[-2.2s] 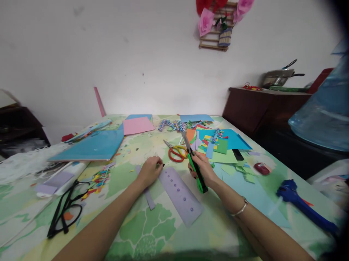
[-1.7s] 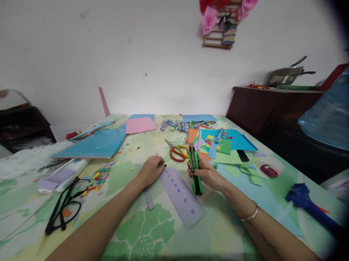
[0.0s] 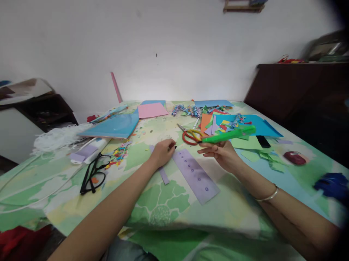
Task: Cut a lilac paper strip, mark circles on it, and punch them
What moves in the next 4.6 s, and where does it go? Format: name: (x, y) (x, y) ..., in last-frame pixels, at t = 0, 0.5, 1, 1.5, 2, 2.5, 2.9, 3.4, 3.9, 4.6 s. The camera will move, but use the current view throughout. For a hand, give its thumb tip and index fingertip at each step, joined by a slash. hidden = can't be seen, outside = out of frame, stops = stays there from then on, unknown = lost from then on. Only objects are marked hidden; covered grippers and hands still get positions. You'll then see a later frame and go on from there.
green and black utility knife: (229, 135) (201, 132) (200, 133) (200, 135) (199, 137) stops
wide lilac paper strip with circles: (195, 175) (195, 175) (196, 175) (190, 169) (188, 166) (188, 166) (188, 166) (189, 168) (190, 168) (194, 165)
left hand: (177, 148)/(176, 145) (177, 154)/(177, 155) (192, 188)/(191, 168) (183, 177)/(188, 166) (176, 171)/(181, 163) (177, 171)/(181, 163) (175, 172)/(181, 164) (177, 174)/(181, 165) (177, 174)/(182, 165) (180, 175)/(183, 165)
right hand: (211, 145)/(204, 140) (188, 136)/(183, 135) (180, 147)/(177, 143) (181, 150)/(177, 148) (181, 152)/(177, 150) stops

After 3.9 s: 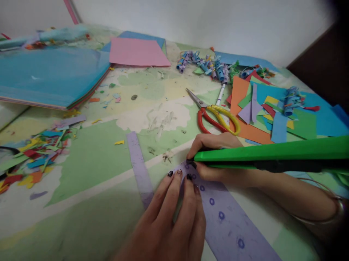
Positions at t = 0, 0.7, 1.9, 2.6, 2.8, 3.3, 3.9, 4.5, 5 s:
green and black utility knife: (270, 155) (266, 147) (267, 149) (267, 151) (267, 156) (266, 153) (268, 161) (267, 157) (264, 160)
wide lilac paper strip with circles: (220, 212) (231, 205) (231, 204) stops
left hand: (187, 218)/(199, 194) (192, 216)/(202, 196) (190, 215)/(201, 195) (191, 214)/(202, 196) (190, 215)/(201, 196) (191, 216)/(202, 197) (191, 215)/(202, 196) (192, 227)/(206, 204) (193, 222)/(205, 201)
right hand: (197, 162)/(191, 161) (199, 163)/(193, 161) (199, 164)/(194, 162) (199, 163)/(194, 161) (199, 164)/(193, 162) (200, 164)/(194, 161) (199, 164)/(194, 161) (198, 170)/(190, 168) (198, 171)/(192, 168)

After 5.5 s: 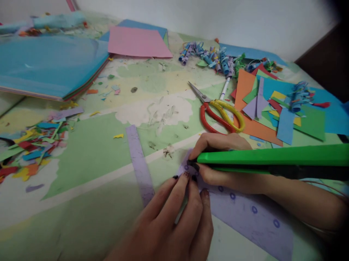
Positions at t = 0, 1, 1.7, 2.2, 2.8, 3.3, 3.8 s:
green and black utility knife: (272, 159) (272, 166) (284, 191) (291, 217) (261, 199) (266, 210) (251, 252)
wide lilac paper strip with circles: (235, 199) (235, 203) (236, 214) (235, 216) (235, 216) (235, 216) (255, 233)
red and yellow scissors: (215, 109) (215, 109) (215, 109) (215, 109) (207, 114) (164, 95) (164, 95)
left hand: (194, 220)/(208, 199) (192, 217)/(206, 195) (190, 224)/(208, 203) (208, 136)/(223, 124) (211, 139)/(207, 118) (199, 139)/(202, 139) (211, 152)/(220, 162)
right hand: (200, 166)/(194, 163) (199, 168)/(195, 164) (200, 171)/(190, 171) (203, 175)/(192, 174) (201, 175)/(194, 174) (201, 180)/(199, 181) (201, 197)/(203, 200)

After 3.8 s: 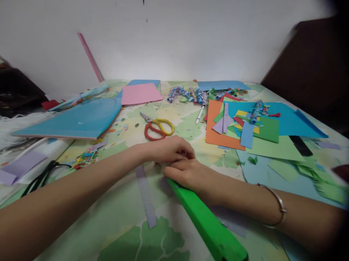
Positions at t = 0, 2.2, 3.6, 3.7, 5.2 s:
green and black utility knife: (203, 216) (274, 219) (204, 148) (200, 150) (198, 153)
wide lilac paper strip with circles: (215, 212) hidden (182, 169) (181, 169) (178, 171)
right hand: (175, 187)/(175, 187) (217, 167)/(210, 164) (172, 170)/(167, 170) stops

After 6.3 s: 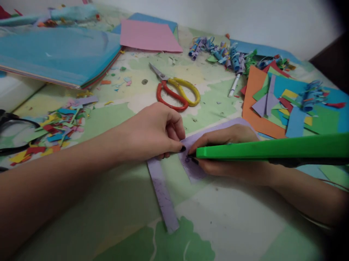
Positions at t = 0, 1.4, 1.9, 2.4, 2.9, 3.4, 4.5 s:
green and black utility knife: (272, 151) (262, 146) (266, 153) (265, 149) (263, 148) (267, 159) (263, 145)
wide lilac paper strip with circles: (206, 138) (207, 137) (209, 135) (205, 136) (205, 136) (206, 137) (196, 132)
left hand: (179, 151)/(183, 145) (177, 159)/(177, 156) (180, 160)/(179, 154) (182, 162)/(172, 160) (183, 162)/(172, 159) (183, 164)/(171, 160) (186, 167)/(171, 170)
right hand: (200, 158)/(191, 158) (199, 165)/(192, 165) (198, 164)/(194, 165) (202, 164)/(192, 165) (202, 164)/(194, 164) (199, 165)/(193, 166) (207, 165)/(195, 164)

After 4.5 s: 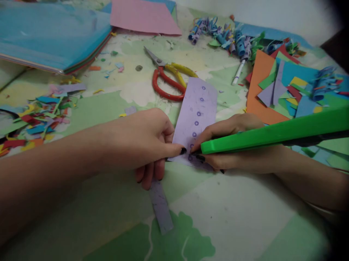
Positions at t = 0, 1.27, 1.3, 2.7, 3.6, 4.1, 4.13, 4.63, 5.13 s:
green and black utility knife: (274, 135) (274, 138) (275, 137) (280, 140) (282, 137) (291, 150) (295, 150) (313, 118) (304, 109)
wide lilac paper strip with circles: (196, 122) (195, 122) (196, 122) (197, 119) (184, 115) (185, 114) (185, 114) (159, 107) (172, 131)
left hand: (184, 160)/(168, 164) (183, 161)/(167, 163) (184, 161)/(168, 163) (184, 159)/(170, 164) (186, 151)/(179, 159) (185, 152)/(180, 157) (185, 152)/(182, 156) (189, 129)/(180, 126) (193, 151)/(193, 124)
right hand: (208, 158)/(195, 157) (206, 157)/(195, 155) (206, 157)/(195, 156) (204, 155)/(195, 153) (209, 160)/(196, 156) (207, 159)/(197, 160) (207, 158)/(197, 159) (217, 153)/(204, 151) (216, 151)/(203, 149)

